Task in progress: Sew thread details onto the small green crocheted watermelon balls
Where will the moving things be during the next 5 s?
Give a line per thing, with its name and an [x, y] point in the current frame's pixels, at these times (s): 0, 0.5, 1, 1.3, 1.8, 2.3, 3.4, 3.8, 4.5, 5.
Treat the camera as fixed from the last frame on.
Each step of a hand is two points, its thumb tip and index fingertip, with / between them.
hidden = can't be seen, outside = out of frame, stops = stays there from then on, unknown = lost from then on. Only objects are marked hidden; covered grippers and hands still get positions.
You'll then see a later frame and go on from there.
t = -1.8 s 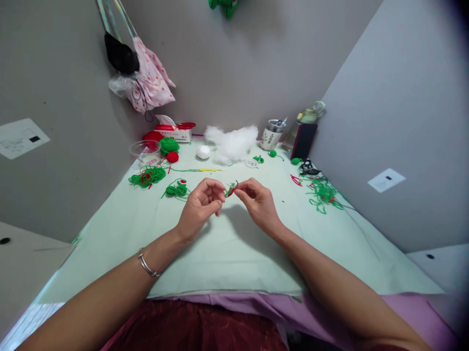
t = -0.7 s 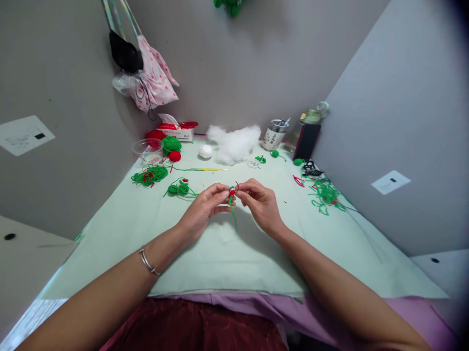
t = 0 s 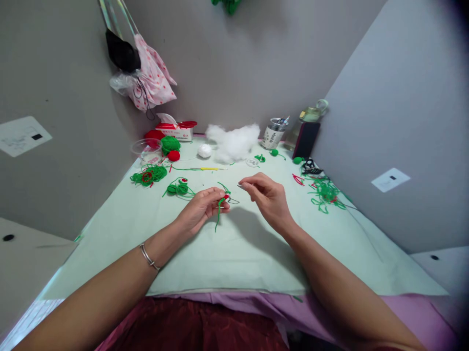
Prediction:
small green and red crocheted watermelon piece: [224, 199] [227, 203] [224, 197] [225, 197] [225, 195] [228, 195] [230, 196] [229, 195] [232, 204] [228, 196]
left hand: [226, 192]/[224, 197] [232, 198]/[227, 202] [228, 196]/[223, 199] [227, 194]/[225, 197] [225, 193]/[223, 196] [227, 194]/[228, 196] [229, 197]/[231, 195] [229, 196]/[225, 197] [233, 201]/[228, 202] [228, 196]/[225, 196]
right hand: [243, 185]/[239, 187] [234, 198]/[228, 202] [253, 183]/[252, 190] [241, 192]/[240, 196] [238, 196]/[234, 200] [239, 194]/[236, 198] [235, 193]/[238, 193] [236, 196]/[234, 197] [238, 188]/[237, 193] [243, 189]/[243, 194]

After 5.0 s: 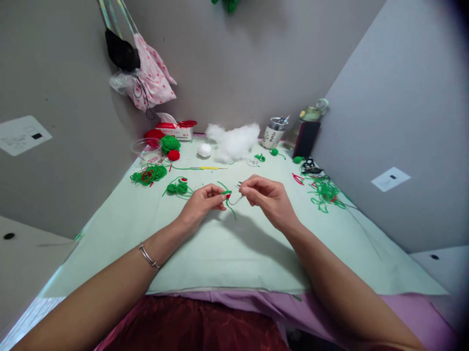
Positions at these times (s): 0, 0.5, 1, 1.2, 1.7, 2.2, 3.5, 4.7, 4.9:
small green and red crocheted watermelon piece: [227, 195] [226, 193] [224, 196] [228, 195] [228, 185] [227, 193] [224, 194] [227, 195] [228, 194]
right hand: [243, 188]/[242, 193] [235, 199]/[234, 204] [233, 199]/[233, 205] [232, 197]/[232, 203] [236, 192]/[229, 189] [231, 191]/[229, 192] [239, 189]/[238, 191] [240, 192]/[235, 197] [241, 192]/[236, 196]

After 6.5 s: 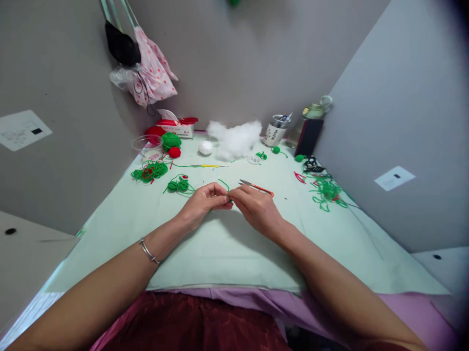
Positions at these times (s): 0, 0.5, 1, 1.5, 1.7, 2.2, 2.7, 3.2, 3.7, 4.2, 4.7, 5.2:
small green and red crocheted watermelon piece: [229, 199] [228, 194] [232, 196] [233, 197] [232, 198] [223, 186] [223, 187] [224, 188] [227, 185] [228, 188] [227, 195] [225, 196]
left hand: [232, 197]/[227, 196] [230, 195]/[223, 194] [231, 197]/[231, 193] [234, 201]/[238, 192] [231, 194]/[234, 192] [224, 188]/[224, 184] [225, 189]/[223, 185] [227, 192]/[223, 189] [228, 190]/[226, 186] [228, 190]/[230, 187] [230, 193]/[228, 192] [231, 196]/[228, 196]
right hand: [236, 197]/[228, 199] [238, 189]/[237, 193] [240, 188]/[239, 191] [239, 188]/[238, 191] [240, 189]/[238, 192] [242, 187]/[240, 190] [241, 194]/[237, 198] [239, 193]/[237, 198] [240, 190]/[238, 195] [233, 190]/[231, 192] [229, 192]/[228, 194] [233, 196]/[228, 198]

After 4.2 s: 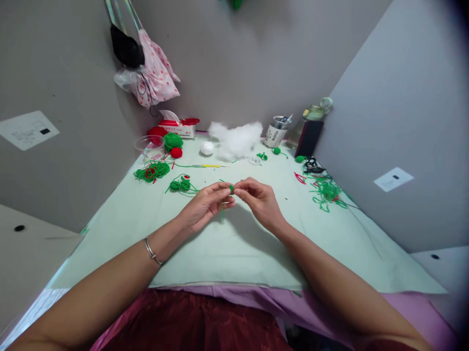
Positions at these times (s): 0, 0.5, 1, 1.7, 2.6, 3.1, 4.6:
right hand: [235, 190]/[233, 192] [232, 191]/[230, 194] [235, 196]/[230, 198] [243, 187]/[241, 190] [244, 191]/[238, 195] [246, 190]/[240, 191] [243, 192]/[238, 193]

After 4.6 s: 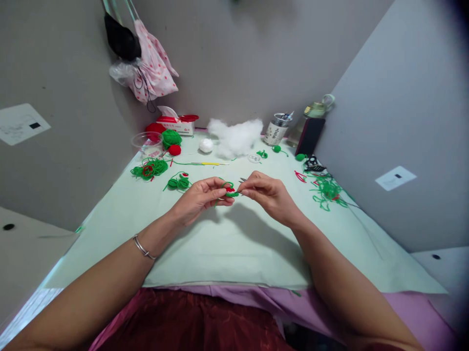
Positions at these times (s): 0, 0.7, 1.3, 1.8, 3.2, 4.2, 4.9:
small green and red crocheted watermelon piece: [231, 192] [234, 195] [227, 194] [229, 194] [220, 184] [222, 186] [224, 188]
metal sewing needle: [237, 188] [238, 192] hidden hidden [231, 208] stops
orange-handled thread snips: [243, 179] [243, 179] [243, 179] hidden [244, 179] [234, 186] [233, 188]
left hand: [228, 190]/[229, 189] [232, 194]/[231, 192] [231, 192]/[226, 191] [232, 195]/[225, 194] [217, 184]/[215, 182] [220, 183]/[218, 186] [221, 185]/[220, 188]
right hand: [242, 190]/[237, 192] [244, 193]/[237, 194] [234, 195]/[229, 198] [235, 181]/[236, 186] [246, 181]/[240, 182] [234, 191]/[232, 184] [233, 193]/[231, 185]

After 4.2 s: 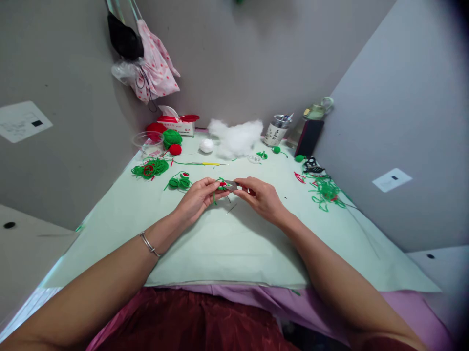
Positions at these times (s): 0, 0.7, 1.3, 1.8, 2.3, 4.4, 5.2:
small green and red crocheted watermelon piece: [224, 186] [225, 188] [226, 189] [226, 186] [180, 151] hidden hidden
orange-handled thread snips: [234, 186] [234, 188] [249, 177] [259, 188] stops
left hand: [221, 183]/[220, 186] [223, 185]/[222, 188] [225, 185]/[223, 189] [225, 181]/[221, 184] [182, 155]/[175, 153] [201, 167]/[199, 164] [203, 169]/[201, 166]
right hand: [235, 191]/[233, 184] [234, 193]/[231, 185] [248, 182]/[247, 178] [234, 196]/[234, 199] [275, 172]/[273, 175] [342, 158]/[338, 161] [323, 174]/[322, 175]

